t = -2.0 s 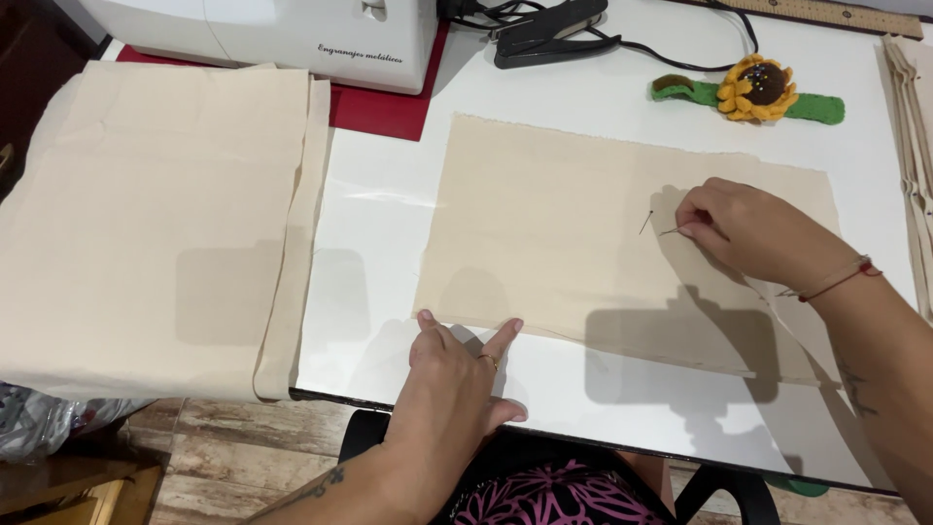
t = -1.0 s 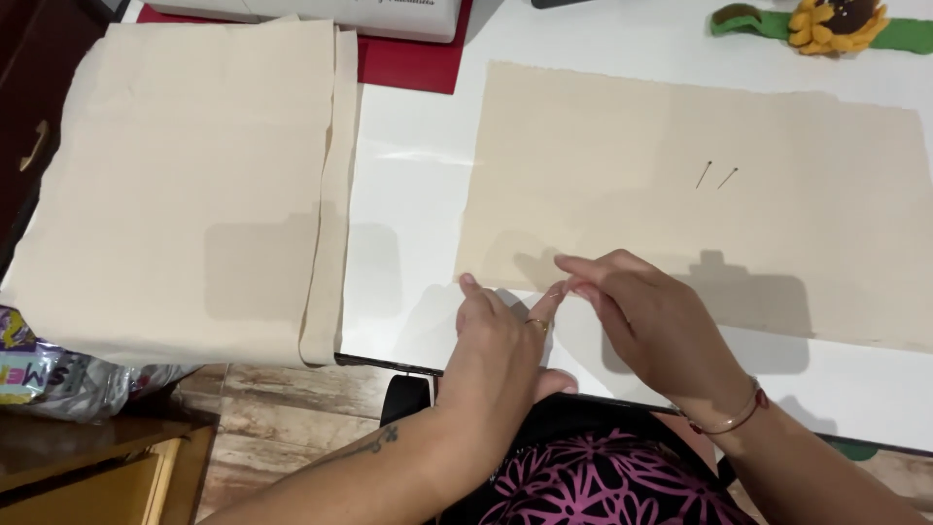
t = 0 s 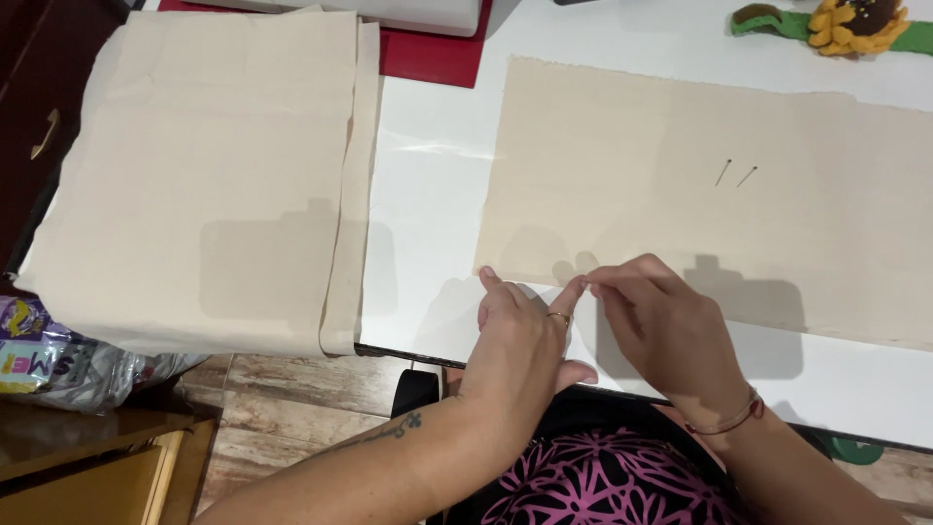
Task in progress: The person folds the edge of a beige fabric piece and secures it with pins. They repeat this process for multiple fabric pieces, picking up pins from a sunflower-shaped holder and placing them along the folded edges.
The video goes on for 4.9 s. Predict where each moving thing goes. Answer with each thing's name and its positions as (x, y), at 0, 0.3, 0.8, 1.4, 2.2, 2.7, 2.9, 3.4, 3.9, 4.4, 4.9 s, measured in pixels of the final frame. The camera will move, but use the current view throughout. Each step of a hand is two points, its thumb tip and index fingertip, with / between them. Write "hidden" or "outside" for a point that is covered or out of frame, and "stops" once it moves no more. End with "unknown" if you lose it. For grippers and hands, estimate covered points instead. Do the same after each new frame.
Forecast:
beige fabric piece: (714, 201) (714, 201) (714, 201) (714, 201) (706, 204) (703, 199) (713, 199) (713, 199) (728, 200) (731, 200) (736, 204)
black-headed sewing pin: (588, 283) (571, 281) (560, 282) (553, 279) (553, 276) (543, 281) stops
left hand: (588, 378)/(584, 274) (549, 339)/(529, 270) (553, 343)/(523, 272) (571, 352)/(533, 267) (589, 346)/(551, 277) (551, 340)/(510, 280) (541, 334)/(493, 282) (626, 371)/(604, 294) (656, 382)/(623, 289) (683, 394)/(637, 297) (703, 409)/(670, 303)
right hand: (604, 290)/(591, 282) (600, 284)/(586, 279) (593, 282)/(577, 281) (584, 276)/(570, 279) (578, 271)/(571, 280) (572, 309)/(569, 291) (579, 312)/(563, 292) (638, 320)/(637, 292) (641, 303)/(670, 314) (673, 309)/(692, 309) (703, 316)/(707, 316)

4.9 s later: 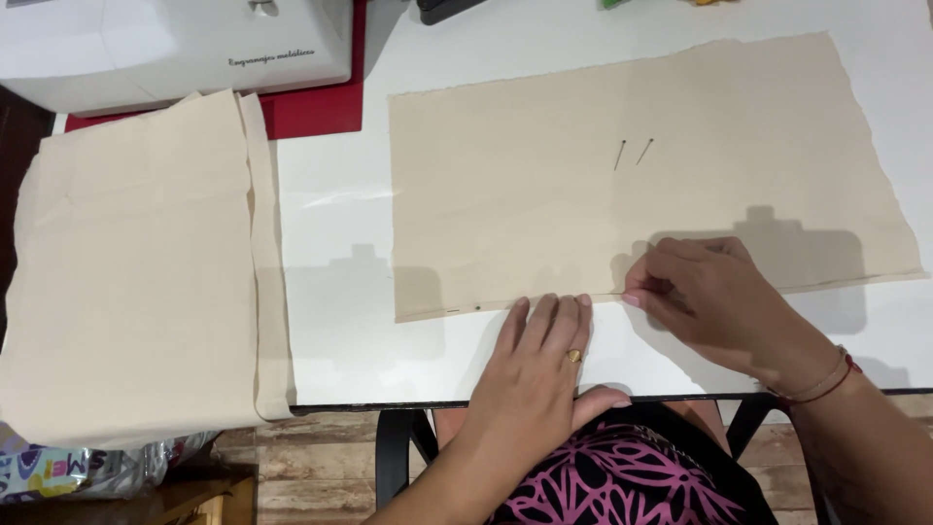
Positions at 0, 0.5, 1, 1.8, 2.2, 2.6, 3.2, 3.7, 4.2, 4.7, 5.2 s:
black-headed sewing pin: (644, 152) (644, 152) (644, 152) (644, 152) (644, 152) (646, 150) hidden hidden (703, 280) (682, 278) (678, 281)
left hand: (633, 400)/(583, 298) (655, 394)/(611, 296) (685, 394)/(640, 290) (726, 406)/(664, 293) (740, 408)/(696, 285) (733, 402)/(697, 284) (729, 396)/(682, 279) (726, 383)/(679, 278) (736, 377)/(682, 276) (701, 379)/(657, 285) (687, 378)/(653, 297)
right hand: (636, 298)/(640, 297) (656, 299)/(670, 293) (663, 298)/(686, 294) (722, 298)/(724, 298) (725, 298)/(728, 302) (671, 148)/(654, 144) (681, 161)/(689, 173) (720, 233)/(695, 226) (724, 289)/(714, 274) (710, 294)/(688, 277) (705, 296)/(691, 278)

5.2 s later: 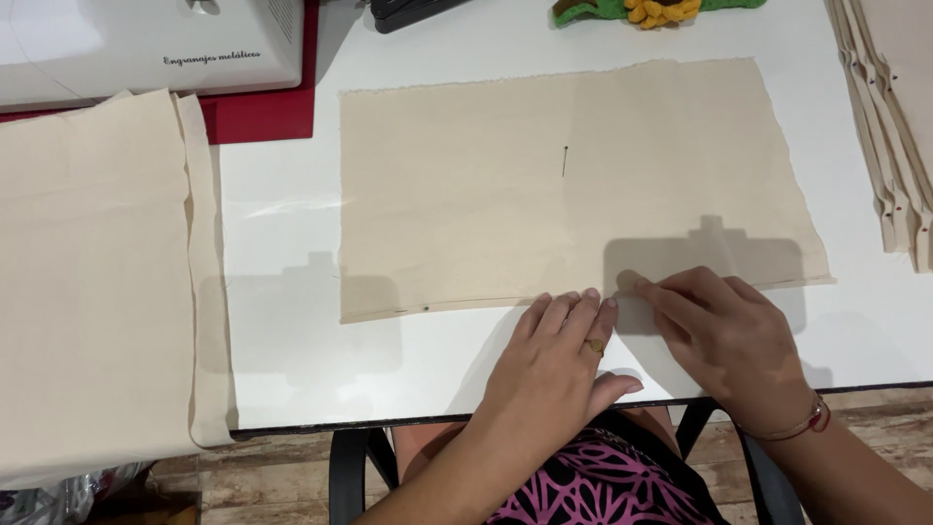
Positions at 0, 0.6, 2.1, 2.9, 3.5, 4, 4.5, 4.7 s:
beige fabric piece: (570, 190) (570, 190) (557, 189) (513, 180) stops
black-headed sewing pin: (630, 290) (623, 292) (536, 286) stops
left hand: (639, 385)/(607, 306) (637, 391)/(607, 333) (606, 362)/(580, 309) (615, 356)/(588, 290) (646, 356)/(611, 280) (670, 366)/(623, 279) (696, 372)/(646, 280) (701, 365)/(662, 275)
right hand: (654, 304)/(641, 287) (649, 288)/(634, 293) (627, 327)/(612, 303) (621, 293)/(619, 281) (640, 288)/(649, 280) (656, 291)/(668, 283) (678, 286)/(698, 284) (703, 287)/(702, 269)

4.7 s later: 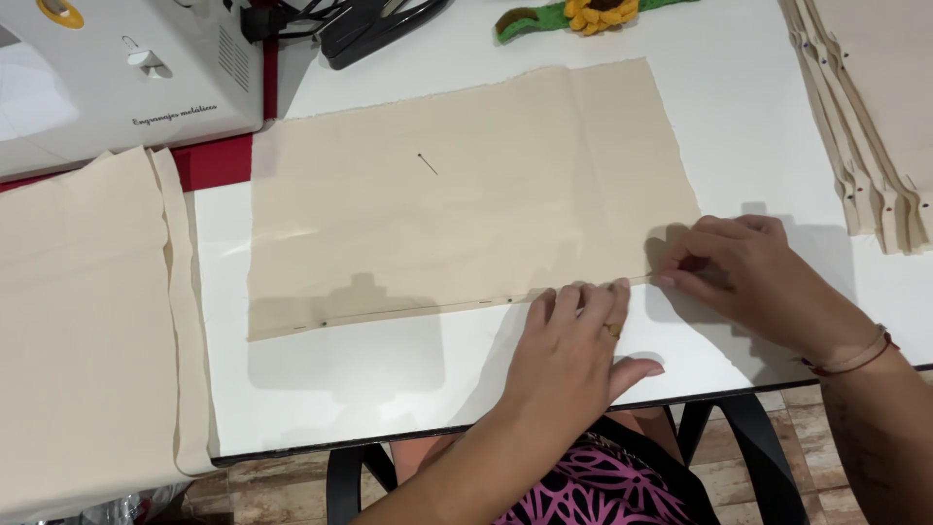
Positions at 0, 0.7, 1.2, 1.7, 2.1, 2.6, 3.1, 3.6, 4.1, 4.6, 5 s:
beige fabric piece: (468, 200) (471, 198) (473, 195) (447, 211) stops
black-headed sewing pin: (427, 163) (427, 163) (427, 163) (427, 163) hidden hidden hidden hidden (704, 263) (686, 274) (684, 274)
left hand: (661, 368)/(616, 280) (696, 363)/(653, 270) (723, 362)/(655, 290) (726, 357)/(679, 285) (734, 340)/(692, 273) (696, 351)/(677, 335) (725, 351)/(677, 297) (721, 350)/(666, 284) (722, 348)/(668, 282) (688, 356)/(660, 290) (681, 364)/(661, 300)
right hand: (664, 287)/(664, 269) (693, 281)/(697, 267) (704, 272)/(716, 269) (634, 217)/(626, 206) (430, 161)/(448, 149) (447, 176)/(452, 174) (667, 193)/(668, 190) (718, 204)/(713, 196) (726, 271)/(710, 264) (712, 278)/(707, 273) (713, 281)/(705, 281)

